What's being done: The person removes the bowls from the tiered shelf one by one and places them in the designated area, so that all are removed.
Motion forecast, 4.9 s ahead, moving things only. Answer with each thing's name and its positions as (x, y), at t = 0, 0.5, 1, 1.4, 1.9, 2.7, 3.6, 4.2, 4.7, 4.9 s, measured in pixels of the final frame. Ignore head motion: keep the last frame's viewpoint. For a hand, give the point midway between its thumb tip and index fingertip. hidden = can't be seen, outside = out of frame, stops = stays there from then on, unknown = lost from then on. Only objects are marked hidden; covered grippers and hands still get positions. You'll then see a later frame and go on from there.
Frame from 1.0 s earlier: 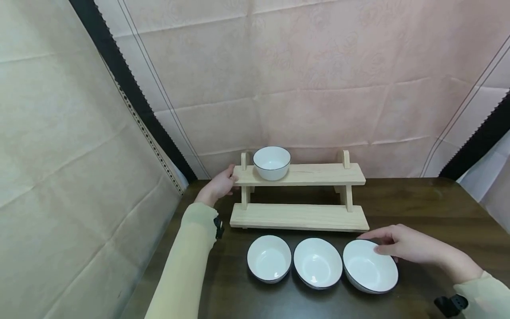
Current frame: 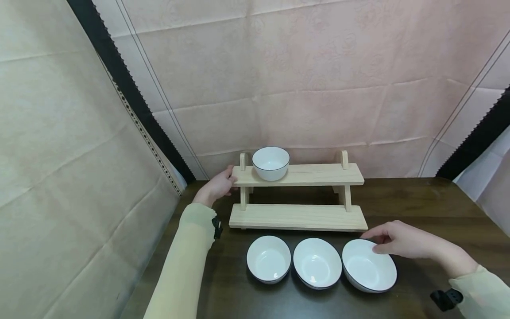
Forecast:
right hand: (364, 246) (361, 239) (337, 217) (313, 205) (297, 177) (290, 155) (280, 159) (281, 160) stops

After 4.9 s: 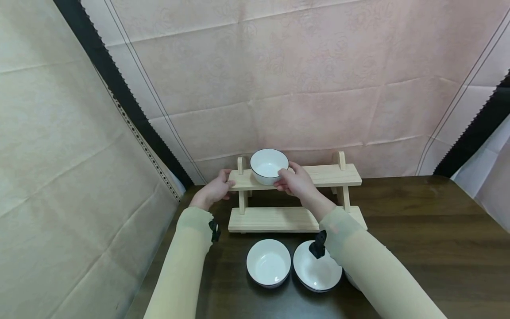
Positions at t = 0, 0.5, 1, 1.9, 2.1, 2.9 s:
small white bowl with dark rim: (269, 166) (272, 166) (274, 167) (280, 168) (283, 172) (329, 195)
right hand: (280, 166) (283, 169) (284, 171) (290, 172) (295, 174) (344, 193)

